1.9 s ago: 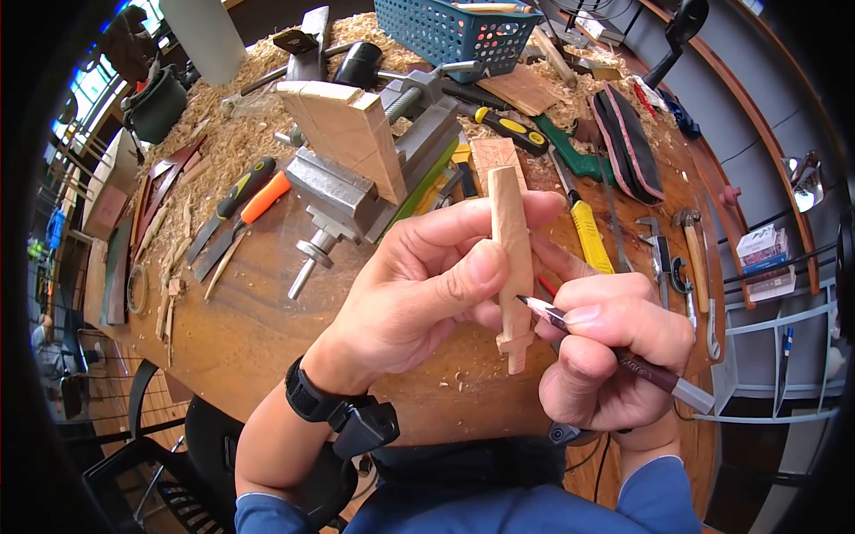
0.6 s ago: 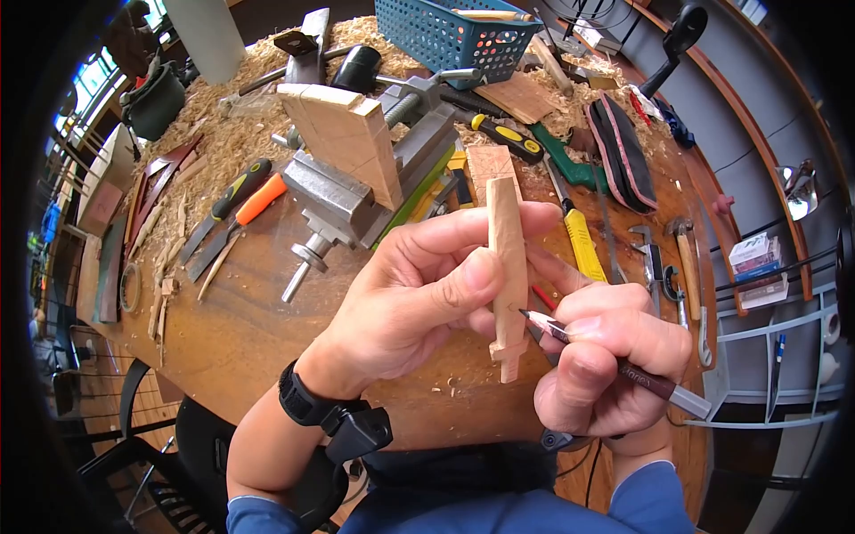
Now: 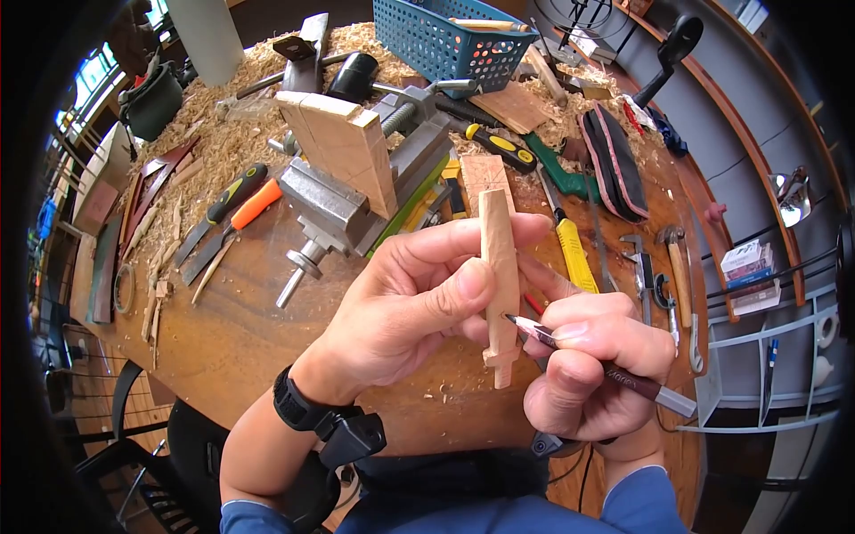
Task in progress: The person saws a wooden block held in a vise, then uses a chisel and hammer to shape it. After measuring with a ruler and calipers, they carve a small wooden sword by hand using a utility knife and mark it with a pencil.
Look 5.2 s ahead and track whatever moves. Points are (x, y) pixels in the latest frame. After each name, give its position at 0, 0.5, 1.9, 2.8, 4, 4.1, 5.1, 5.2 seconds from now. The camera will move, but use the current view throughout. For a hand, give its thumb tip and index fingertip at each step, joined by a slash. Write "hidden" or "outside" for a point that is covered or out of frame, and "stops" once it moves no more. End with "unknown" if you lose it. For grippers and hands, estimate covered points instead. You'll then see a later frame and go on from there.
dark brown pencil with silver end: (601, 366) (603, 367) (601, 366) (602, 366) (597, 366) (598, 366) (631, 364) (636, 361)
right hand: (528, 388)/(578, 329) (518, 363)/(570, 326) (526, 384)/(578, 332) (529, 390)/(580, 330) (526, 391)/(573, 332) (528, 392)/(575, 332) (603, 396)/(619, 333) (602, 384)/(611, 333)

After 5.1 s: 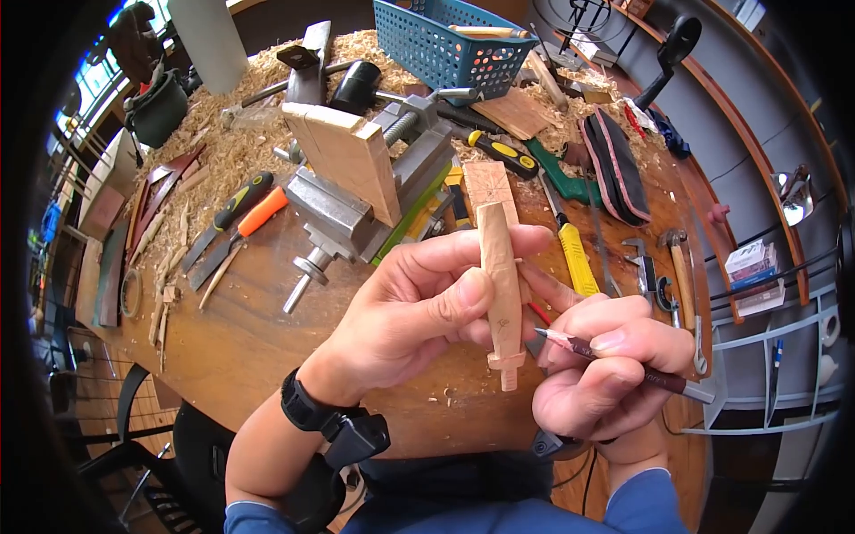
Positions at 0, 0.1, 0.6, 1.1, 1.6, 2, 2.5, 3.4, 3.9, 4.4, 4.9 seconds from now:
small carved wooden sword: (502, 292) (503, 293) (503, 296) (503, 294) (502, 291) (502, 292) (500, 292) (491, 289) (476, 242) (492, 269) (483, 288)
dark brown pencil with silver end: (625, 364) (630, 361) (631, 361) (618, 354) (598, 352) (594, 353) (601, 358) (543, 270) stops
yellow utility knife: (568, 231) (568, 231) (568, 231) (568, 231) (568, 231) (568, 231) (568, 231) (568, 231) (614, 245) (549, 303) (535, 303)
left hand: (478, 276)/(534, 231) (477, 277)/(533, 231) (474, 276)/(524, 227) (478, 277)/(527, 227) (479, 273)/(528, 225) (478, 273)/(524, 226) (479, 272)/(522, 228) (468, 263)/(519, 223) (455, 233)/(506, 199) (503, 300)/(511, 243) (515, 311)/(494, 248)
right hand: (598, 396)/(614, 335) (597, 384)/(607, 335) (571, 373)/(601, 330) (542, 358)/(587, 317) (519, 349)/(567, 314) (514, 351)/(561, 316) (525, 358)/(565, 322) (566, 262)/(566, 247) (606, 256)/(612, 221) (543, 344)/(541, 277) (523, 348)/(524, 275)

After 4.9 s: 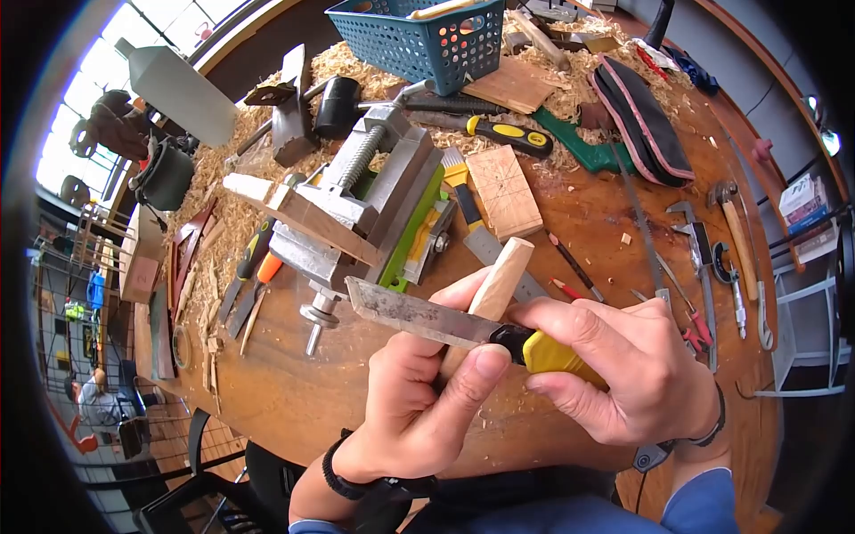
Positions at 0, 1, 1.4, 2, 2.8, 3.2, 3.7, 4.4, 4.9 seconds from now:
small carved wooden sword: (473, 326) (468, 319) (462, 325) (456, 325) (454, 322) (445, 326) (452, 322) (453, 323) (437, 328)
yellow utility knife: (529, 347) (519, 336) (518, 335) (517, 330) (519, 323) (519, 320) stops
left hand: (507, 356)/(489, 268) (500, 342)/(486, 268) (504, 340)/(478, 273) (500, 336)/(474, 282) (499, 326)/(482, 283) (492, 318)/(476, 304) (498, 322)/(488, 292) (497, 321)/(487, 290) (495, 316)/(468, 307)
right hand: (534, 385)/(521, 305) (522, 373)/(517, 299) (517, 370)/(517, 300) (511, 369)/(517, 293) (515, 364)/(518, 294) stops

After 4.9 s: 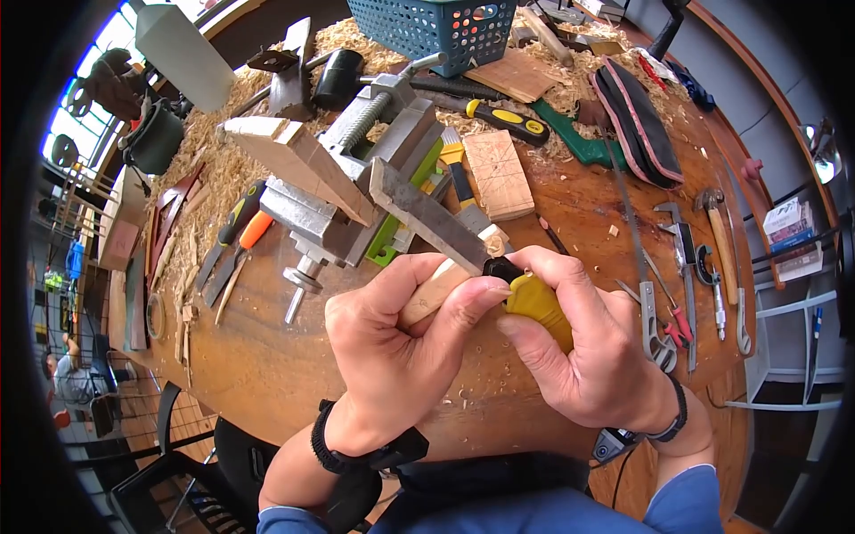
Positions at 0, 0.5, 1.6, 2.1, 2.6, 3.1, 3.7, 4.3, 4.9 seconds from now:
small carved wooden sword: (432, 292) (422, 296) (454, 273) (463, 274) (463, 275) (459, 277) (457, 280) (457, 276) (458, 283)
yellow utility knife: (517, 286) (569, 262) (514, 287) stops
left hand: (492, 283)/(464, 273) (490, 278)/(455, 274) (484, 283)/(485, 229) (492, 290)/(489, 231) (490, 290)/(485, 235) (488, 288)/(489, 236) (493, 289)/(485, 254) (491, 284)/(489, 234) (492, 283)/(484, 257)
right hand: (505, 329)/(519, 257) (538, 292)/(565, 229) (507, 317)/(515, 259) (505, 322)/(516, 255) stops

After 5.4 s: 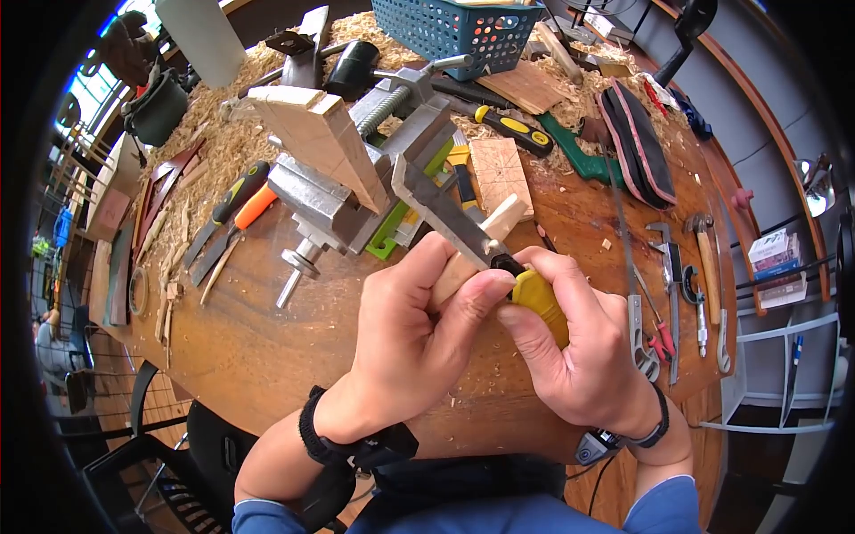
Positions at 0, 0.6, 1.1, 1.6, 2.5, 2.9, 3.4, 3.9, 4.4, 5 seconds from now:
small carved wooden sword: (456, 272) (458, 280) (441, 284) (456, 278) (433, 283) (431, 260) (449, 241) (447, 264) (443, 272) (453, 269)
yellow utility knife: (521, 280) (524, 284) (528, 280) (523, 282) (530, 281) (565, 261) (585, 238) (516, 273) stops
left hand: (499, 277)/(494, 243) (499, 282)/(493, 261) (492, 272)/(470, 276) (500, 280)/(494, 249) (501, 274)/(445, 299) (505, 272)/(464, 261) (445, 245)/(494, 233) (492, 280)/(497, 230) (496, 280)/(481, 271) (499, 286)/(498, 226)
right hand: (498, 315)/(521, 255) (501, 319)/(525, 257) (501, 312)/(528, 251) (499, 316)/(524, 255) (503, 306)/(535, 248) (542, 281)/(555, 243) (582, 239)/(556, 227) (502, 302)/(515, 245) (503, 307)/(521, 249) (501, 301)/(524, 249)

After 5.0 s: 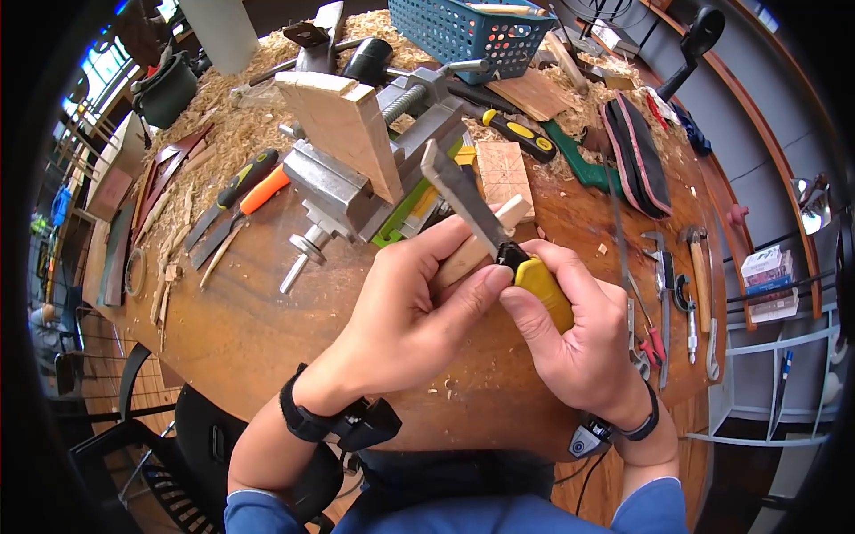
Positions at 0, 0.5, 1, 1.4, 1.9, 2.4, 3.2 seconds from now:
small carved wooden sword: (461, 260) (453, 263) (444, 263) (465, 261) (454, 255) (455, 253) (464, 265)
yellow utility knife: (524, 268) (524, 271) (523, 267) (524, 266) (556, 254) (551, 247) (513, 279)
left hand: (504, 277)/(505, 222) (502, 273)/(492, 269) (498, 265)/(475, 265) (504, 268)/(501, 254) (501, 269)/(493, 236) (506, 275)/(506, 227) (503, 278)/(505, 237)
right hand: (506, 292)/(528, 244) (503, 300)/(524, 254) (500, 293)/(525, 250) (505, 289)/(530, 246) (533, 271)/(552, 237) (529, 267)/(540, 245) (493, 305)/(513, 262)

